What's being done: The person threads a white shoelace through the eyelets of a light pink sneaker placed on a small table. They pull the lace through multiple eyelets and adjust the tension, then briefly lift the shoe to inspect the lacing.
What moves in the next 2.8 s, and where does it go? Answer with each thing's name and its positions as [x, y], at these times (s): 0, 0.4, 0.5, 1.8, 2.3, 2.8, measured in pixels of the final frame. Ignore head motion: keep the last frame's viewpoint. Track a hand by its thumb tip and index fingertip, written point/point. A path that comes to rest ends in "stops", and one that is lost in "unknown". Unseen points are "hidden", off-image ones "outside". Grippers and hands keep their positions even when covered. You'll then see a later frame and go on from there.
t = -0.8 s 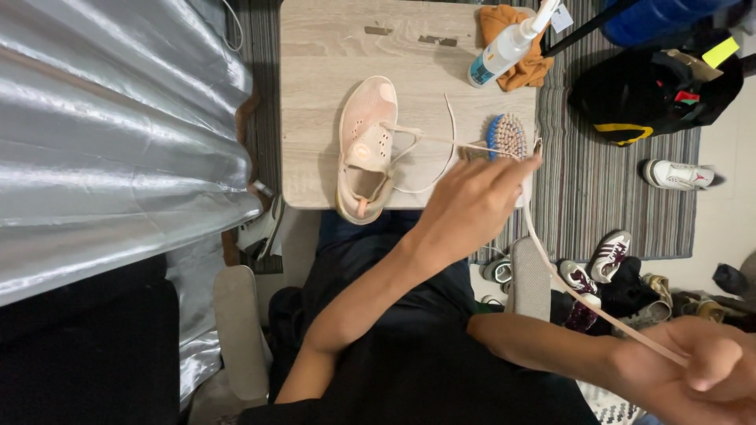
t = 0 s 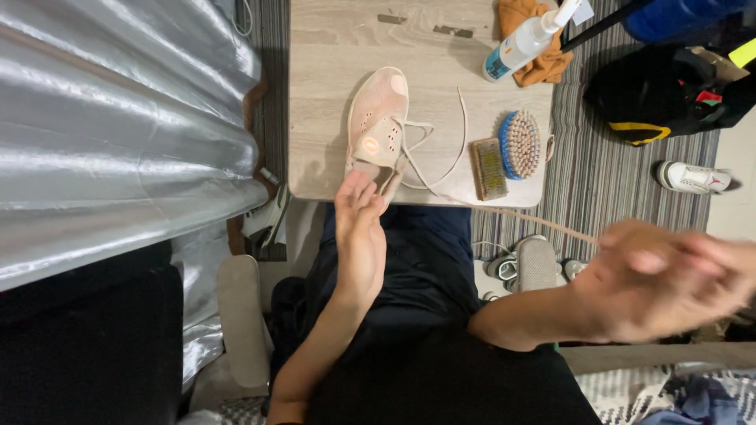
light pink sneaker: [377, 137] [378, 130] [378, 129] [399, 149] stops
white shoelace: [439, 196] [453, 179] [453, 181] [437, 183] [444, 185] [444, 189]
left hand: [375, 199]/[361, 171] [363, 152]/[373, 139] [361, 145]/[377, 131] [402, 154]/[401, 162] [412, 168]/[413, 168] [418, 153]/[419, 167]
right hand: [699, 271]/[707, 249] outside outside/[737, 385] [420, 134]/[420, 139] [428, 139]/[421, 143] [427, 134]/[421, 138]

